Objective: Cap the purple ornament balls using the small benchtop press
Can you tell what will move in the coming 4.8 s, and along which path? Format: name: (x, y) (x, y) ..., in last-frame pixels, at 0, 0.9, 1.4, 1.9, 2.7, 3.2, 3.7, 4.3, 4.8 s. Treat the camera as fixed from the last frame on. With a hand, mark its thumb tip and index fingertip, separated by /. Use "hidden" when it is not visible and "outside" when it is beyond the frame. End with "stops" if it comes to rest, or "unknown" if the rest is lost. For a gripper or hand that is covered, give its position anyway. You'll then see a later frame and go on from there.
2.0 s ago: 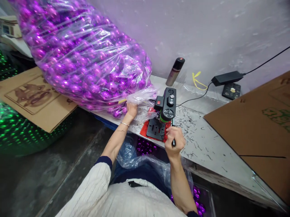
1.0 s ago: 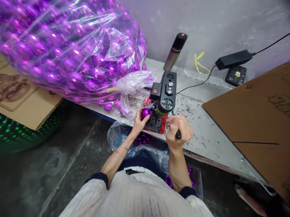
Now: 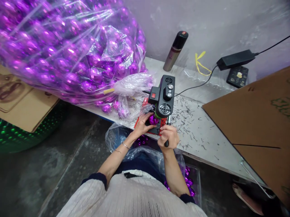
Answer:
black press lever handle: (167, 140) (176, 140) (171, 141) (170, 141) (171, 141) (170, 142) (167, 141) (171, 140) (172, 139)
purple ornament ball: (153, 119) (149, 126) hidden hidden hidden hidden hidden hidden hidden
purple ornament ball: hidden hidden hidden hidden (151, 118) (153, 120) (154, 120) (154, 119) (148, 145)
left hand: (157, 126)/(154, 114) (152, 136)/(150, 122) (150, 99)/(150, 97) unknown
right hand: (165, 133)/(160, 133) (172, 127)/(165, 133) (168, 130)/(162, 134) (167, 131)/(161, 134) (167, 130)/(162, 133) (166, 131)/(161, 134) (165, 134)/(159, 134) (170, 130)/(163, 133) (169, 128)/(162, 132)

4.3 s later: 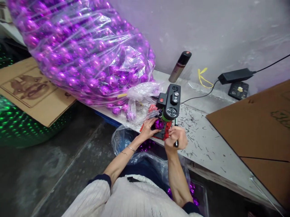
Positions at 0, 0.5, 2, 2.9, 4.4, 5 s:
purple ornament ball: (159, 124) (153, 149) hidden hidden hidden hidden
purple ornament ball: hidden hidden (138, 110) (143, 111) (158, 124) (158, 124)
left hand: (161, 130)/(158, 118) (151, 144)/(150, 128) (139, 113)/(141, 107) (146, 112)/(144, 106) (161, 128)/(158, 117) (161, 129)/(158, 119)
right hand: (175, 132)/(168, 135) (174, 130)/(168, 133) (172, 132)/(167, 136) (173, 132)/(167, 135) (177, 129)/(170, 132) (170, 135)/(165, 135)

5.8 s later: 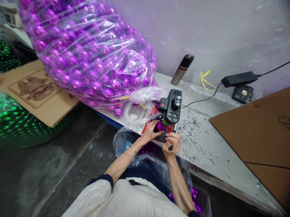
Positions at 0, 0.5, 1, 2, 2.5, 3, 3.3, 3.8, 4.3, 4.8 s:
black press lever handle: (171, 145) (179, 144) (177, 145) (181, 138) stops
purple ornament ball: (160, 126) (155, 137) hidden hidden hidden hidden hidden hidden hidden hidden
purple ornament ball: hidden hidden (137, 105) (184, 170) hidden hidden hidden hidden hidden hidden
purple ornament ball: hidden hidden hidden hidden hidden hidden (140, 108) (148, 126) (149, 122) (156, 123)
left hand: (164, 132)/(161, 121) (151, 131)/(148, 118) (140, 107)/(136, 103) (152, 142)/(152, 131) (135, 108)/(137, 104) unknown
right hand: (171, 139)/(166, 140) (177, 133)/(171, 138) (175, 135)/(169, 139) (182, 170)/(187, 163) unknown

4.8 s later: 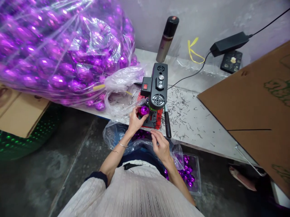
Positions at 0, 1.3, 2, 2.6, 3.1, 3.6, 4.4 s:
black press lever handle: (168, 125) (162, 133) (163, 133) (168, 133) (166, 134) stops
purple ornament ball: (144, 111) (149, 114) (150, 113) hidden hidden hidden hidden
left hand: (148, 114)/(142, 107) (153, 120)/(149, 108) (153, 119)/(149, 108) (141, 141)/(137, 136) (131, 97)/(133, 102) unknown
right hand: (153, 137)/(149, 132) (157, 130)/(156, 131) (159, 131)/(155, 131) (164, 123)/(159, 129) (162, 124)/(158, 129) stops

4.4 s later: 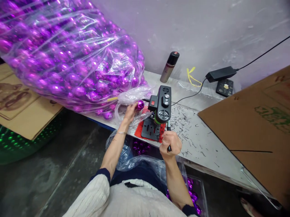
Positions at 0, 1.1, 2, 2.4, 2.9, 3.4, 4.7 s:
black press lever handle: (169, 146) (175, 144) (167, 146) (166, 146) (164, 145) (177, 143) (171, 145)
purple ornament ball: (140, 105) (150, 125) (153, 127) (153, 127) (153, 126) (148, 130) hidden
left hand: (140, 102)/(139, 103) (152, 131)/(149, 120) (155, 133)/(153, 121) (155, 133)/(152, 122) (155, 132)/(152, 122) (150, 137)/(146, 126) (128, 100)/(126, 90)
right hand: (166, 136)/(162, 142) (168, 133)/(165, 138) (163, 141)/(160, 143) (163, 142)/(160, 144) (161, 142)/(158, 143) (172, 130)/(167, 138) (167, 134)/(163, 140)

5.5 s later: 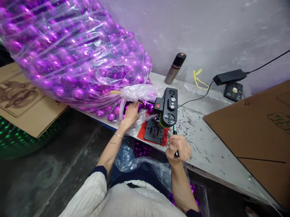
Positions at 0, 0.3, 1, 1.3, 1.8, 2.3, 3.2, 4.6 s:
black press lever handle: (176, 152) (176, 152) (178, 150) (179, 150) (178, 151) (171, 151) (169, 149) (179, 151)
purple ornament ball: hidden hidden (145, 124) (151, 127) (156, 128) (156, 128) (157, 128) hidden
purple ornament ball: hidden hidden (135, 116) (135, 116) (135, 116) (135, 116) (135, 116) (143, 116)
left hand: (136, 111)/(140, 103) (142, 110)/(140, 103) (142, 121)/(145, 119) (154, 130)/(150, 121) (160, 135)/(155, 122) (159, 135)/(155, 123) (159, 135)/(155, 123) (145, 119)/(142, 108)
right hand: (172, 140)/(168, 147) (172, 140)/(167, 145) (174, 138)/(169, 144) (174, 138)/(170, 143) (173, 139)/(169, 144) (168, 144)/(164, 147) (167, 146)/(162, 147) (175, 138)/(170, 145)

